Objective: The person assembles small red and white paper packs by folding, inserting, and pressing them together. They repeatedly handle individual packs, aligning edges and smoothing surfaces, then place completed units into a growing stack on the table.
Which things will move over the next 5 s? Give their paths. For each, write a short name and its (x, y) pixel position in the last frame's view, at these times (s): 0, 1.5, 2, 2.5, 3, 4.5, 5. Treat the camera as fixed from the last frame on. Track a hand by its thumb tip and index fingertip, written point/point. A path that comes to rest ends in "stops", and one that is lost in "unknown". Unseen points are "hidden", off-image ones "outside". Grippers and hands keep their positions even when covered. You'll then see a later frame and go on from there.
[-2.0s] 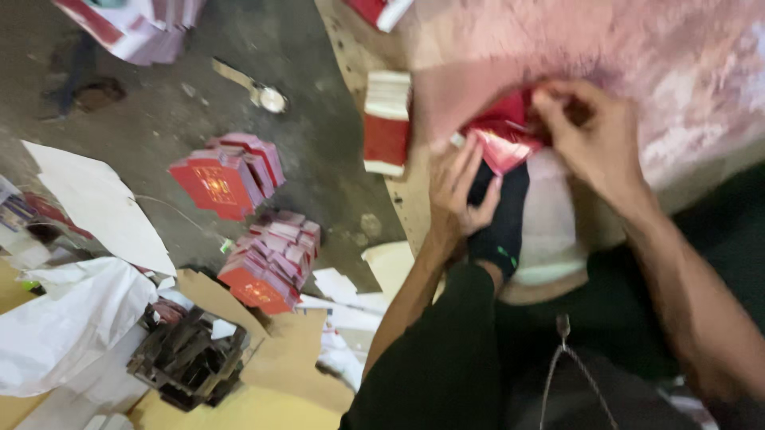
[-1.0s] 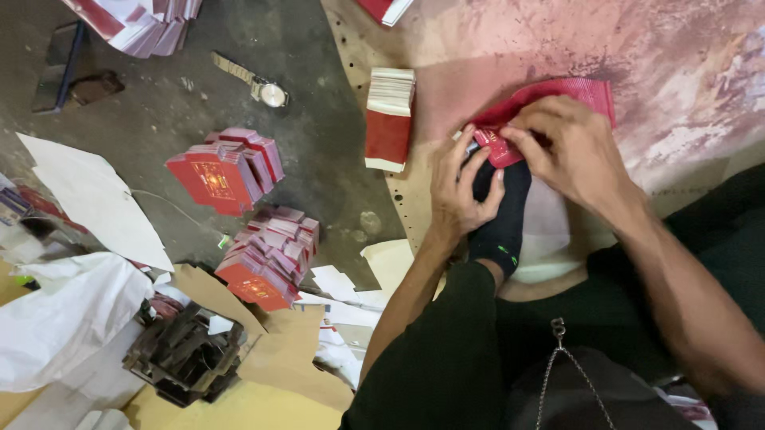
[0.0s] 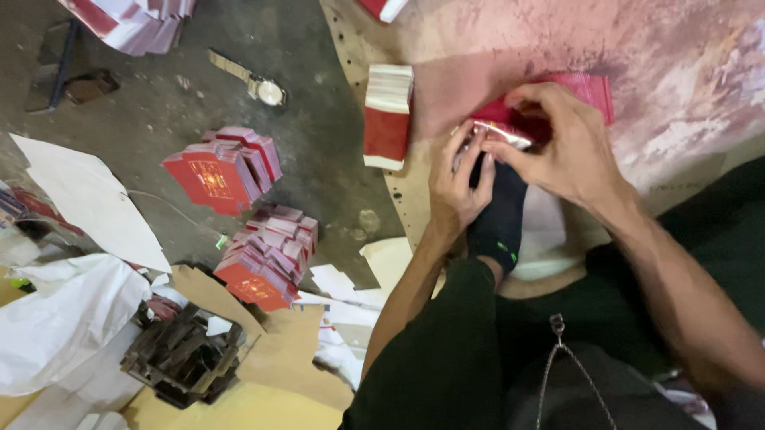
stack of folded red paper packs: (526, 113) (551, 105) (554, 107) (528, 110) (571, 98) stops
stack of red and white paper packs: (387, 116) (387, 116) (387, 116) (387, 116) (387, 116) (471, 154) (514, 142)
left hand: (489, 156)/(478, 131) (496, 142)/(490, 118) (533, 184)/(539, 126) (544, 193)/(541, 131) (573, 194)/(576, 125) (482, 182)/(466, 152) (508, 156)/(504, 132)
right hand: (504, 133)/(520, 107) (515, 136)/(524, 100) (547, 142)/(550, 114) (571, 128)/(585, 116) (588, 132)/(599, 110) (540, 204)/(548, 166) (542, 158)/(547, 151)

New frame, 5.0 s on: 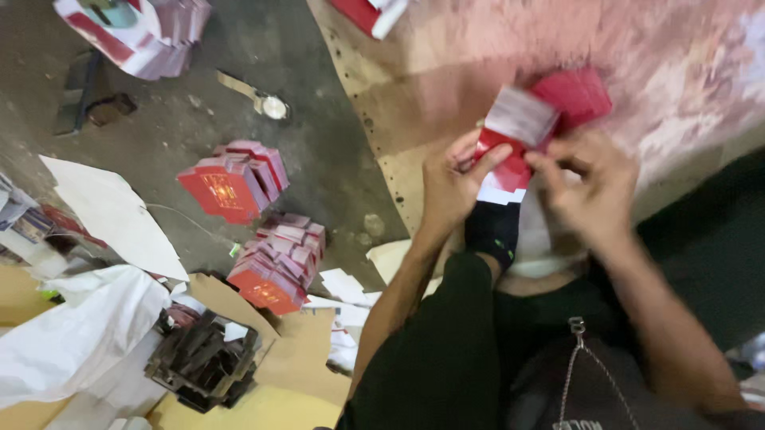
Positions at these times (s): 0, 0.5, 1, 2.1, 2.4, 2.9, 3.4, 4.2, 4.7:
stack of red and white paper packs: (512, 141) (520, 152) (516, 119) (520, 142) (521, 136) (521, 133) (521, 134) (512, 129) (521, 138)
left hand: (505, 155)/(501, 131) (500, 159)/(507, 136) (485, 136)/(495, 104) (504, 178)/(509, 150) (503, 180)/(507, 146) (502, 178)/(507, 141) (498, 175)/(503, 138) (497, 174)/(501, 140) (501, 170)/(500, 130)
right hand: (539, 155)/(543, 148) (520, 155)/(536, 156) (553, 180)/(537, 138) (550, 142)/(570, 111) (556, 127)/(572, 106) (549, 124)/(566, 100) (551, 124)/(567, 100) (544, 131)/(564, 93) (538, 141)/(550, 114)

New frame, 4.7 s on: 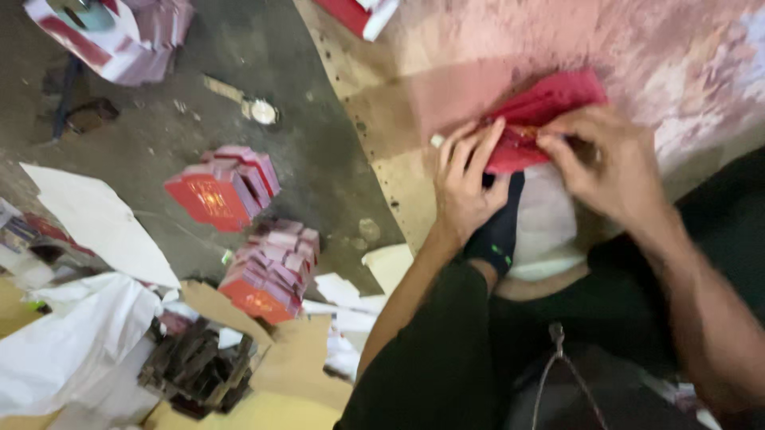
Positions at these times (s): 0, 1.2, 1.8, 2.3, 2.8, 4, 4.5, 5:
stack of red and white paper packs: (524, 127) (520, 126) (518, 109) (512, 103) (512, 120) stops
left hand: (502, 161)/(502, 119) (497, 162)/(500, 131) (500, 163)/(497, 124) (497, 159)/(495, 120) (498, 163)/(495, 122) (496, 165)/(488, 125) stops
right hand: (542, 129)/(555, 100) (548, 117)/(570, 84) (546, 108)/(562, 85) (535, 111)/(551, 78) (533, 105)/(546, 79) (524, 109)/(532, 91) (527, 108)/(536, 90) (522, 111)/(528, 91)

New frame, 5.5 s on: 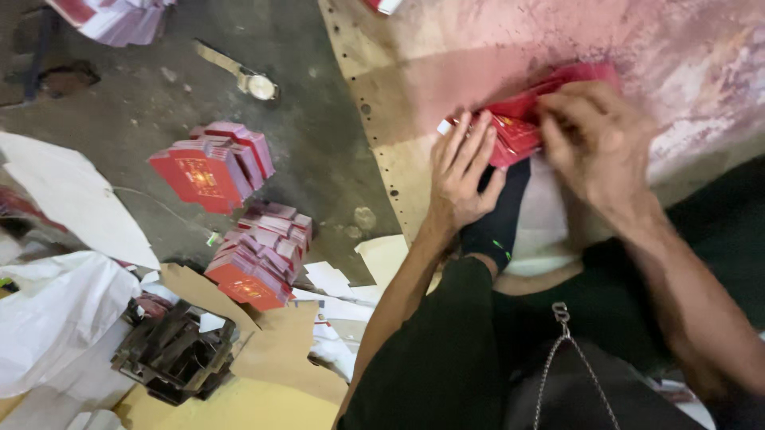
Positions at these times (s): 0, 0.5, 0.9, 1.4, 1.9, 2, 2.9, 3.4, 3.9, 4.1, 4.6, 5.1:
stack of red and white paper packs: (516, 122) (517, 116) (536, 104) (553, 125) (537, 133) (541, 133) (525, 117) (506, 133) (498, 134) stops
left hand: (498, 161)/(490, 122) (501, 152)/(494, 116) (503, 153)/(495, 105) (514, 157)/(512, 146) (507, 171)/(504, 162) (507, 165)/(505, 152) (508, 163)/(493, 142) (484, 187)/(488, 160) (488, 180)/(472, 146) (486, 180)/(472, 147) (488, 180)/(476, 145) (488, 181)/(480, 149)
right hand: (530, 115)/(541, 87) (580, 109)/(619, 60) (682, 115)/outside outside (630, 149)/(639, 98) (598, 153)/(598, 106) (567, 163)/(552, 121) (600, 125)/(621, 91) (500, 144)/(519, 96) (511, 141)/(520, 111) (506, 146)/(538, 85) (515, 131)/(535, 91)

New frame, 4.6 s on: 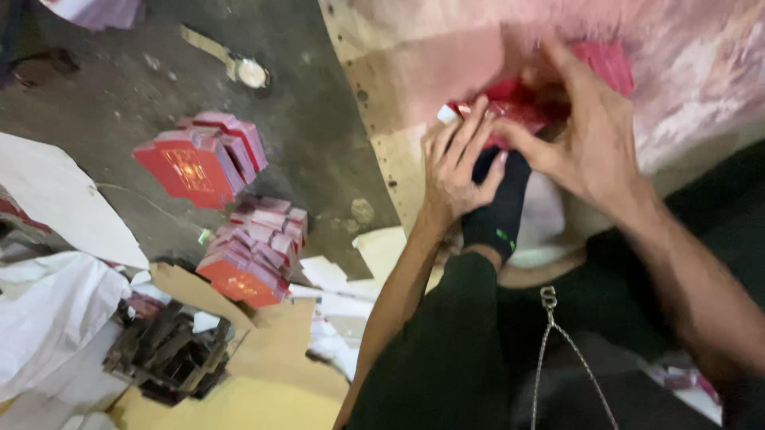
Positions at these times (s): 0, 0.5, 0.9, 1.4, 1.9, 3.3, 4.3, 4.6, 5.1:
stack of red and white paper packs: (516, 105) (514, 104) (519, 94) (517, 96) (518, 95) (512, 93) (520, 93) (551, 71) (560, 80)
left hand: (501, 153)/(490, 113) (501, 153)/(495, 117) (500, 152)/(490, 115) (501, 152)/(489, 115) (493, 148)/(484, 110) (492, 144)/(483, 110) (482, 143)/(476, 118) (486, 103)/(479, 86) (507, 88)/(500, 80)
right hand: (525, 109)/(563, 37) (534, 93)/(558, 46) (521, 103)/(545, 52) (518, 111)/(539, 61) (523, 109)/(542, 85) (520, 88)/(532, 52) (500, 108)/(524, 66) (503, 119)/(526, 73) (520, 112)/(530, 89)

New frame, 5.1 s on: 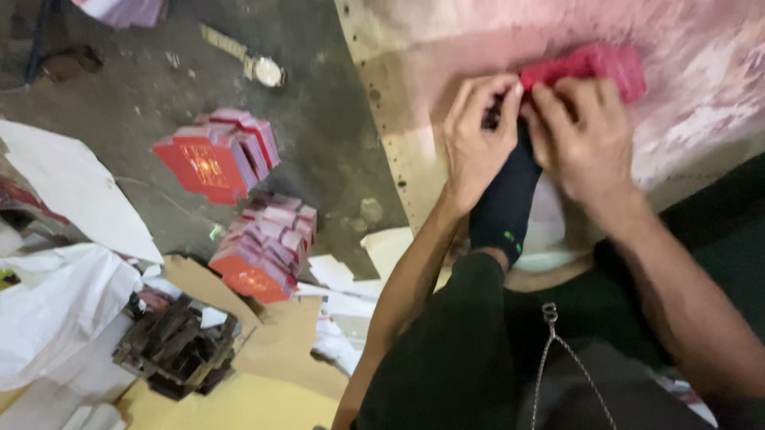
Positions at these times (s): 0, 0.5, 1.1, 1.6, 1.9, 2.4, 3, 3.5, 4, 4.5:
stack of red and white paper packs: (568, 76) (566, 94) (560, 82) (564, 86) (524, 120) (528, 126) (524, 105) (524, 101) (530, 122) (549, 172)
left hand: (514, 83)/(507, 75) (522, 116)/(526, 90) (529, 80)/(507, 59) (547, 113)/(545, 70) (532, 135)/(539, 119) (539, 159)/(541, 136) (516, 159)/(517, 87) (543, 145)/(500, 80) (524, 118)/(506, 86) (582, 202)/(545, 167)
right hand: (527, 107)/(537, 85) (472, 151)/(472, 138) (605, 102)/(631, 70) (565, 126)/(625, 62) (552, 117)/(562, 79) (601, 96)/(588, 72) (493, 205)/(528, 120) (568, 147)/(606, 53) (551, 131)/(578, 64) (668, 102)/(582, 161)

